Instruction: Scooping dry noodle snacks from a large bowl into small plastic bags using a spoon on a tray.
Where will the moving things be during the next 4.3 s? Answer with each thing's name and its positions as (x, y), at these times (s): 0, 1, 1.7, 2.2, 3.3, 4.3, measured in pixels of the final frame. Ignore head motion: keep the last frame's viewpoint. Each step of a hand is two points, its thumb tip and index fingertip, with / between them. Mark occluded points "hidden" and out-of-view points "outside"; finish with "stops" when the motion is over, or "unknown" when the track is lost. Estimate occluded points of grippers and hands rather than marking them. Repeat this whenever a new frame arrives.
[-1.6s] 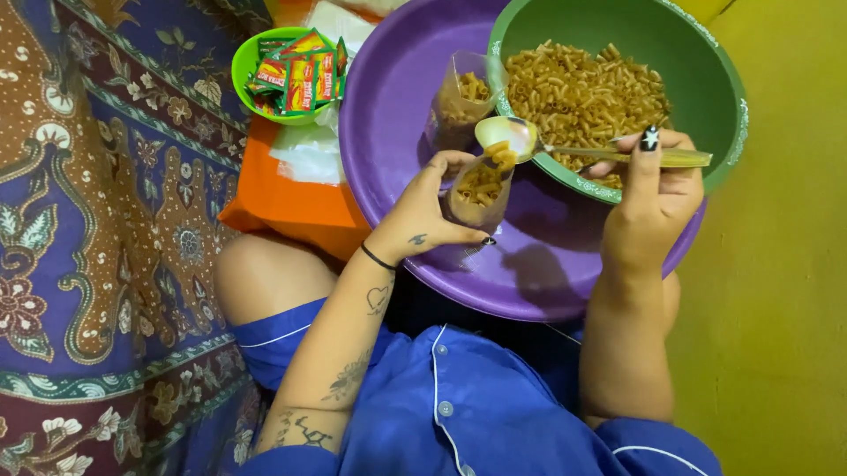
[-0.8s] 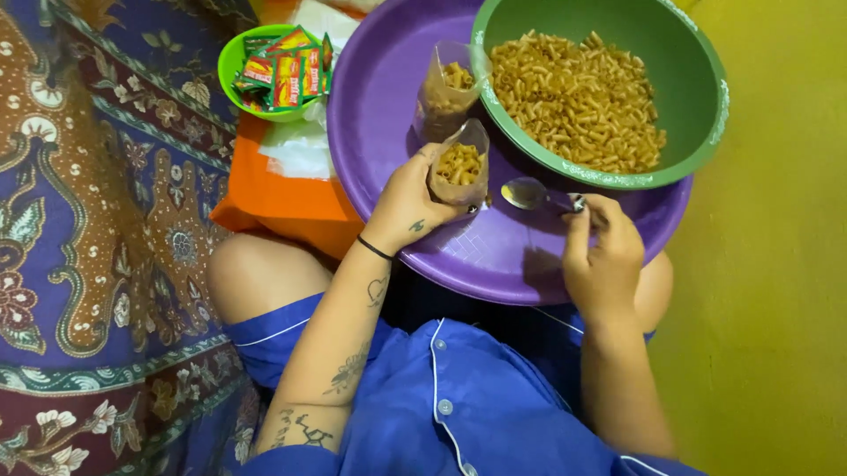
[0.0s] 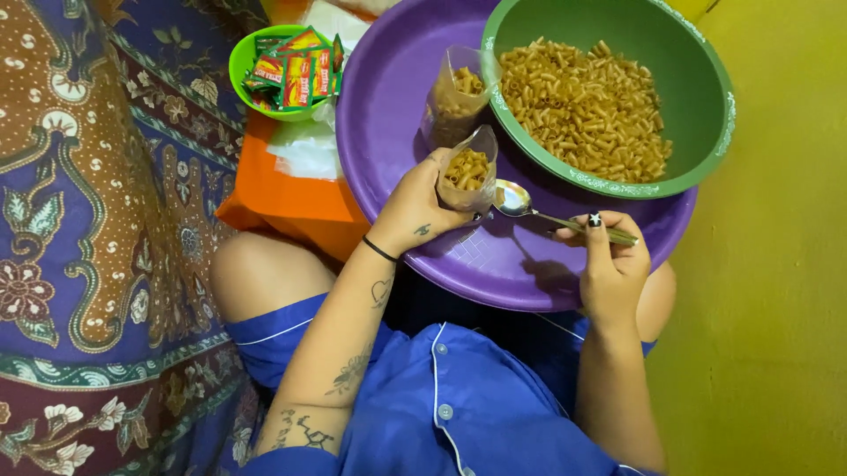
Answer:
metal spoon: (562, 222) (554, 140) (532, 174) (524, 178) (521, 188) (528, 187)
right hand: (596, 218)/(583, 222) (590, 139)/(568, 144) (558, 179)/(549, 190) (545, 184)/(538, 195) (541, 190)/(537, 201) (550, 194)/(544, 205)

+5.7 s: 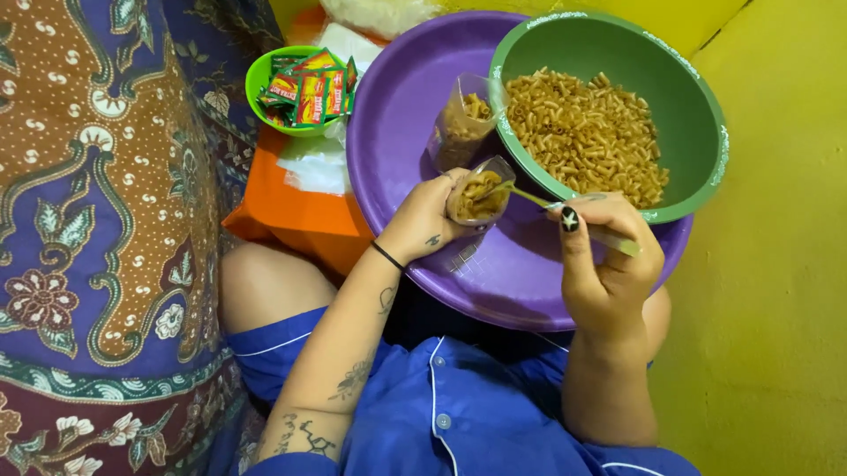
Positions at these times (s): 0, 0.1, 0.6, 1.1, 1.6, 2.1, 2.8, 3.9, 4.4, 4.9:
metal spoon: (540, 202) (528, 203) (521, 197) (533, 193) (520, 200) (526, 197) (513, 199) (532, 195) (542, 203) (597, 171)
left hand: (487, 229)/(486, 183) (489, 232)/(484, 183) (493, 226)/(484, 178) (494, 236)/(485, 170) (489, 237)/(482, 179) (481, 241)/(472, 179) (492, 235)/(483, 181) (491, 229)/(483, 178) (496, 225)/(487, 179) (485, 234)/(471, 172)
right hand: (566, 210)/(560, 220) (545, 209)/(545, 216) (544, 203)/(539, 210) (552, 198)/(544, 203) (538, 202)/(535, 214) (543, 200)/(539, 205) (526, 203)/(527, 211) (549, 200)/(541, 212) (561, 205)/(554, 216) (634, 172)/(628, 168)

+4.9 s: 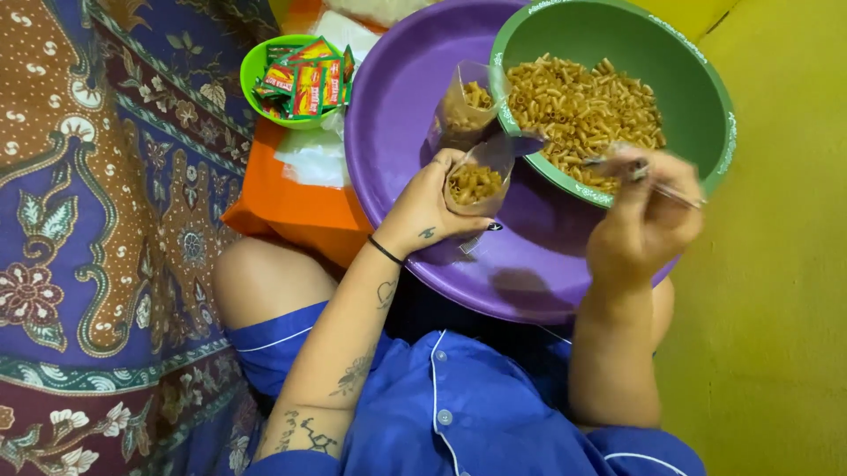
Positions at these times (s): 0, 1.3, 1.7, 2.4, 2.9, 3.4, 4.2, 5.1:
metal spoon: (598, 163) (605, 159) (615, 157) (629, 152) (584, 163) (570, 171) (611, 154) (573, 167)
left hand: (485, 228)/(470, 165) (515, 225)/(484, 172) (479, 172)/(475, 171) (478, 199)/(445, 123) (478, 226)/(446, 151) (489, 230)/(462, 165) (484, 208)/(412, 142) (486, 236)/(445, 158)
right hand: (636, 163)/(630, 159) (640, 151)/(637, 154) (655, 151)/(647, 153) (666, 149)/(667, 149) (627, 162)/(633, 155) (614, 170)/(599, 166) (639, 171)/(672, 140) (569, 296)/(566, 284)

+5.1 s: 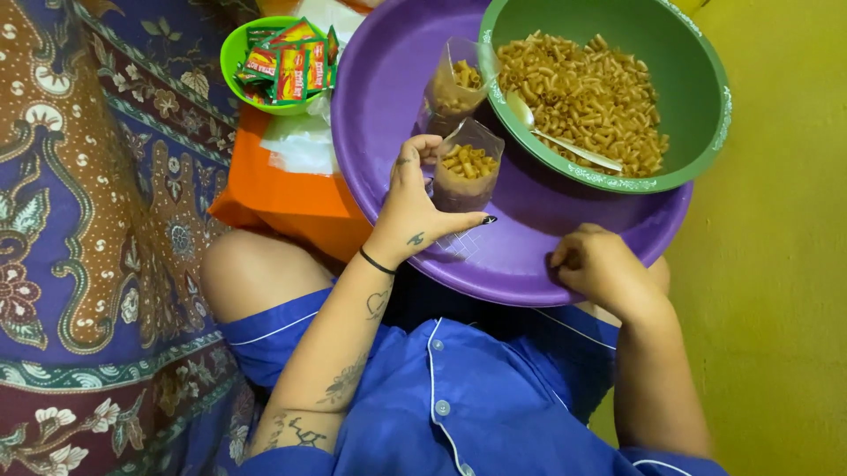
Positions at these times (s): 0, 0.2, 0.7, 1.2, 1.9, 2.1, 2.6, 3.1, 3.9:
metal spoon: (559, 141) (559, 141) (559, 141) (554, 138) (611, 71) (612, 99) (621, 111) (595, 91) (558, 144)
left hand: (480, 219)/(436, 141) (479, 219)/(437, 141) (484, 220)/(444, 148) (479, 213)/(443, 142) (478, 215)/(444, 145) (479, 216)/(445, 144) (478, 215)/(443, 144) (478, 211)/(442, 140) (471, 225)/(465, 144)
right hand: (565, 277)/(562, 266) (535, 274)/(527, 263) (490, 173)/(474, 163) (580, 157)/(578, 137) (635, 79)/(652, 72) (637, 96)/(647, 87) (658, 87)/(675, 90) (636, 57)/(658, 61) (585, 148)/(619, 147)

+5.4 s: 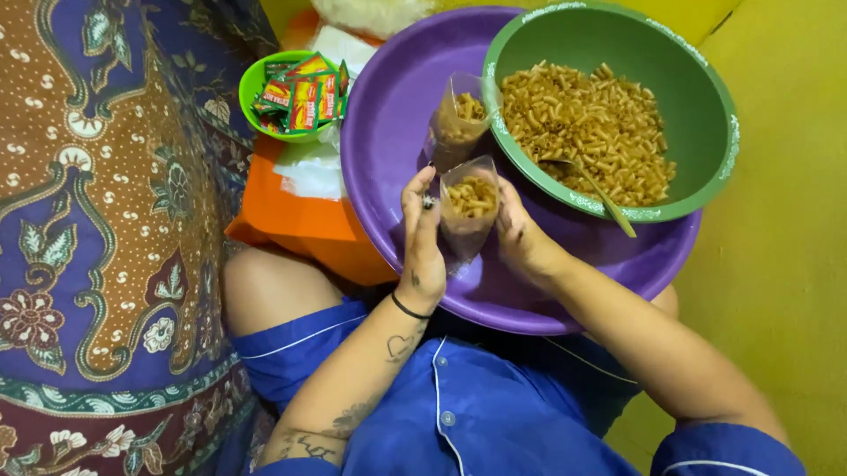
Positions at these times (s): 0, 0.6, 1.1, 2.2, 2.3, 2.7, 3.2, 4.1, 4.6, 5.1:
clear plastic bag of noodle snacks: (468, 209) (479, 210) (484, 209) (494, 208) (491, 209) (485, 224) (489, 235) (426, 143) (420, 147) (428, 145)
left hand: (438, 197)/(431, 167) (418, 178)/(458, 162) (446, 164)/(469, 149) (512, 240)/(489, 187) (514, 235)/(485, 180) (517, 244)/(491, 197) (508, 238)/(490, 194) (428, 183)/(414, 128) (402, 155)/(425, 121) (402, 163)/(391, 100)
right hand: (520, 231)/(478, 173) (530, 178)/(486, 178) (562, 187)/(499, 173) (571, 174)/(495, 174) (573, 171)/(498, 166) (557, 179)/(488, 174) (472, 290)/(481, 221) (401, 198)/(429, 159) (419, 203)/(429, 153) (422, 201)/(434, 159)

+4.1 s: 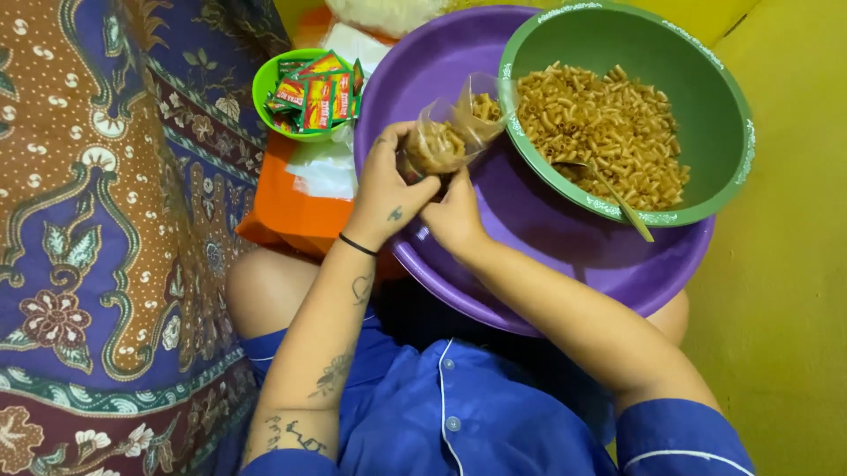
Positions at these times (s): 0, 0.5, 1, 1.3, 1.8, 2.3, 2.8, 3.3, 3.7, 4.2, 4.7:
left hand: (434, 186)/(421, 131) (409, 158)/(432, 125) (408, 165)/(399, 103) (434, 180)/(407, 120) (447, 161)/(408, 123) (451, 166)/(407, 120) (447, 172)/(403, 116) (350, 185)/(338, 170) (361, 202)/(357, 192) (365, 178)/(354, 155) (381, 193)/(370, 183)
right hand: (406, 200)/(435, 162) (425, 206)/(435, 156) (427, 203)/(440, 162) (426, 199)/(438, 168) (440, 192)/(454, 159) (440, 199)/(461, 151) (430, 210)/(446, 172) (437, 264)/(440, 243) (422, 283)/(429, 263) (434, 274)/(436, 264) (436, 272)/(438, 264)

